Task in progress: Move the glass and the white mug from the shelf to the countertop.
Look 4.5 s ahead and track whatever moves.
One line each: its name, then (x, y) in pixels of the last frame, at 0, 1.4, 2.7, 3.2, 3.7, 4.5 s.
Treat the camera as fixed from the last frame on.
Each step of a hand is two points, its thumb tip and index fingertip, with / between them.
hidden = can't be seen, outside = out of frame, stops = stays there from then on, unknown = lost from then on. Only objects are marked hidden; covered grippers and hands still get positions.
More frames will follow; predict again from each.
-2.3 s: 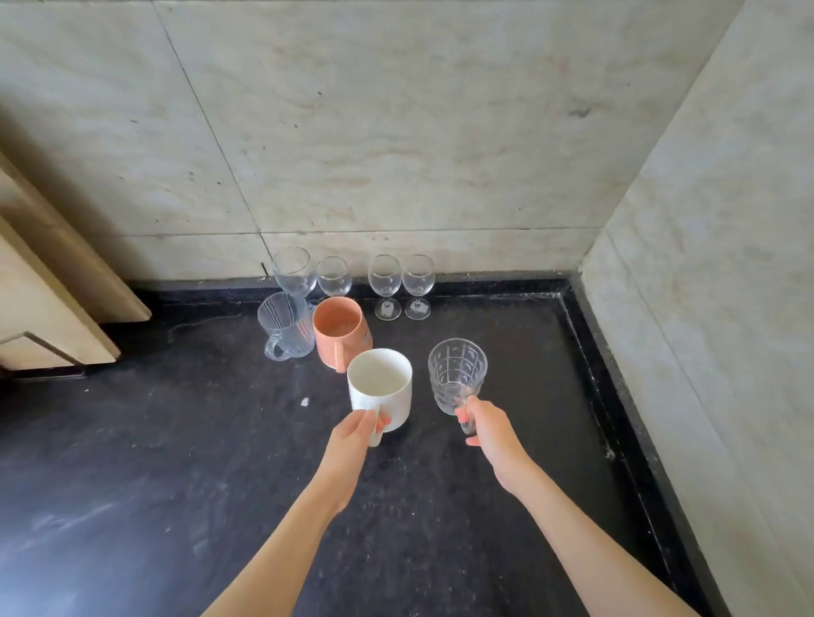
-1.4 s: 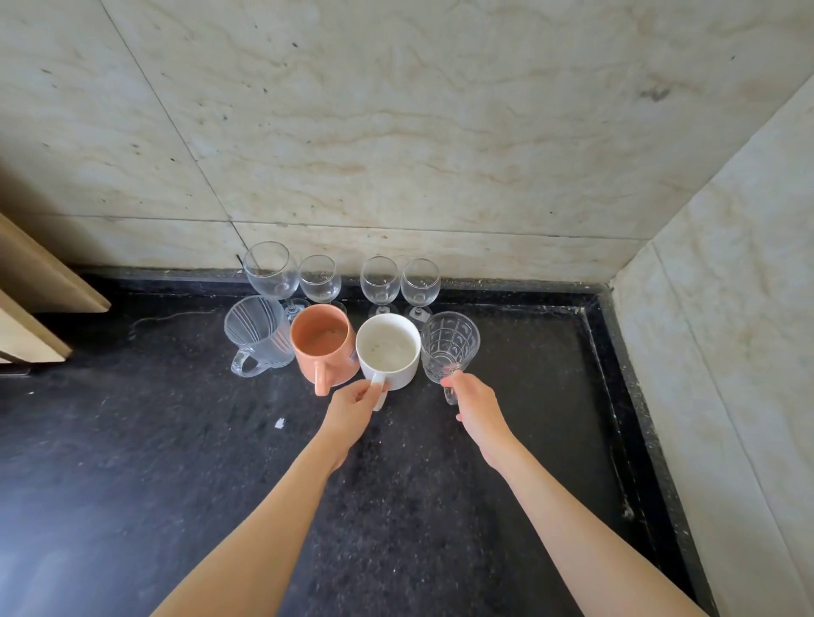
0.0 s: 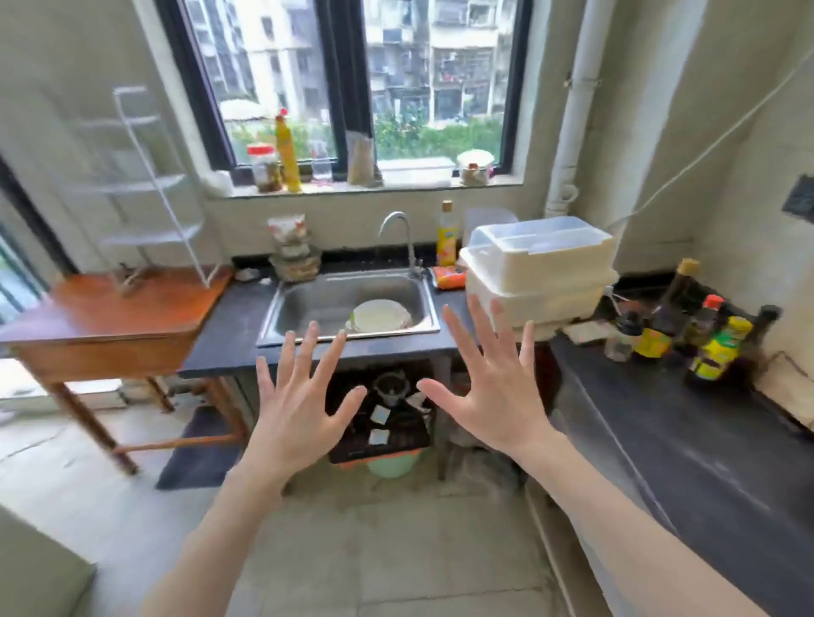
tall clear glass mug: hidden outside (71, 147) (60, 148) (12, 159) (119, 223)
white mug with orange print: (130, 163) (130, 163) (137, 164) (126, 164) (91, 176) (209, 245)
left hand: (361, 384)/(339, 327) (19, 231)/(6, 209) (84, 152)/(93, 152) (68, 154)/(74, 160) (22, 170)/(24, 179) (148, 228)/(132, 235)
right hand: (421, 381)/(448, 304) (37, 211)/(52, 180) (114, 156)/(110, 161) (118, 159)/(111, 165) (85, 172)/(77, 182) (185, 248)/(170, 265)

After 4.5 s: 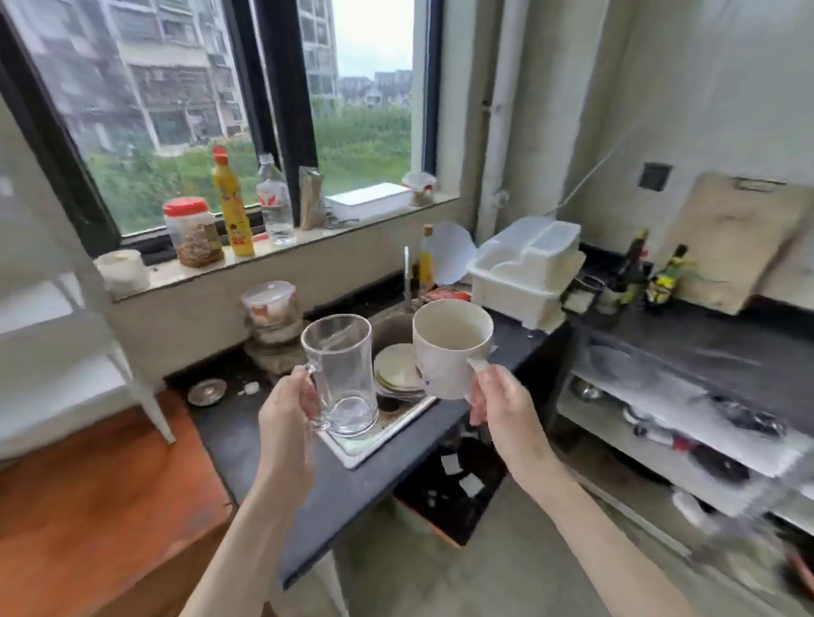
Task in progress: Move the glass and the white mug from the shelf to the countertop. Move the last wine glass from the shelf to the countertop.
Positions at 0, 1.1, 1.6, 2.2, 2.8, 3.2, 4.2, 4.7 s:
tall clear glass mug: (341, 375) outside outside outside outside outside outside outside
white mug with orange print: (453, 347) outside outside outside outside outside outside outside
left hand: (300, 369)/(306, 391) outside outside outside outside outside outside outside
right hand: (479, 363)/(477, 396) outside outside outside outside outside outside outside

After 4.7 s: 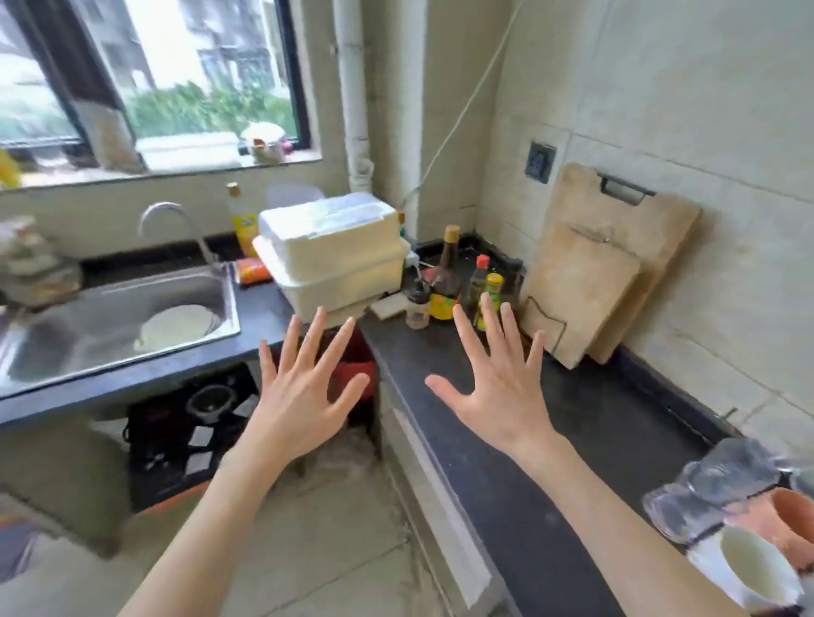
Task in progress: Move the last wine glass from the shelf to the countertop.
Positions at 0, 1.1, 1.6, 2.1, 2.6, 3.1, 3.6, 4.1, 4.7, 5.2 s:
left hand: (362, 375)/(345, 312) outside outside outside outside outside outside outside outside (89, 501)/(155, 430)
right hand: (429, 375)/(461, 300) outside outside outside outside outside outside outside outside (1, 616)/outside

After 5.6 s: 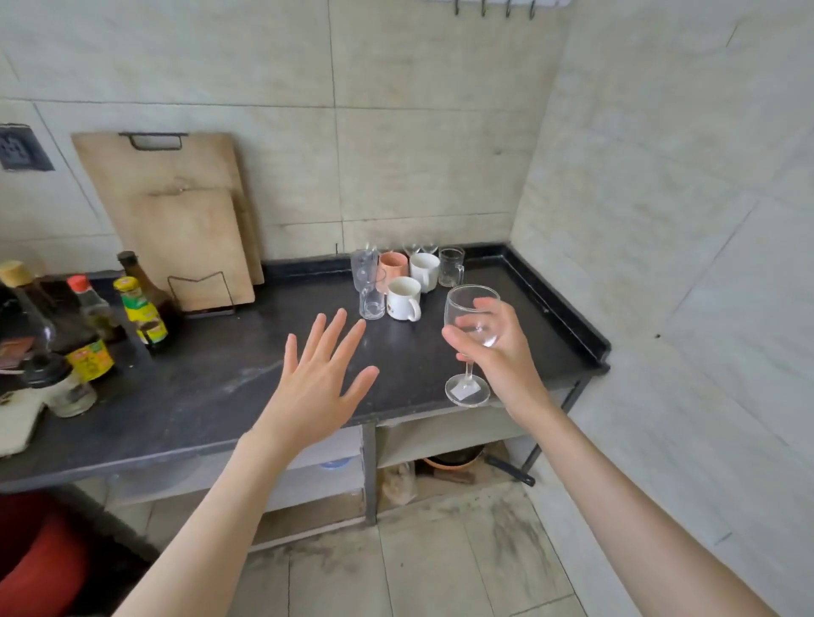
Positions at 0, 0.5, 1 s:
clear wine glass: (471, 341) (477, 288) (445, 288)
left hand: (372, 366)/(360, 314) (420, 313)/(406, 292) (414, 338)/(398, 326)
right hand: (442, 328)/(468, 300) (464, 283)/(477, 267) (437, 288)/(444, 274)

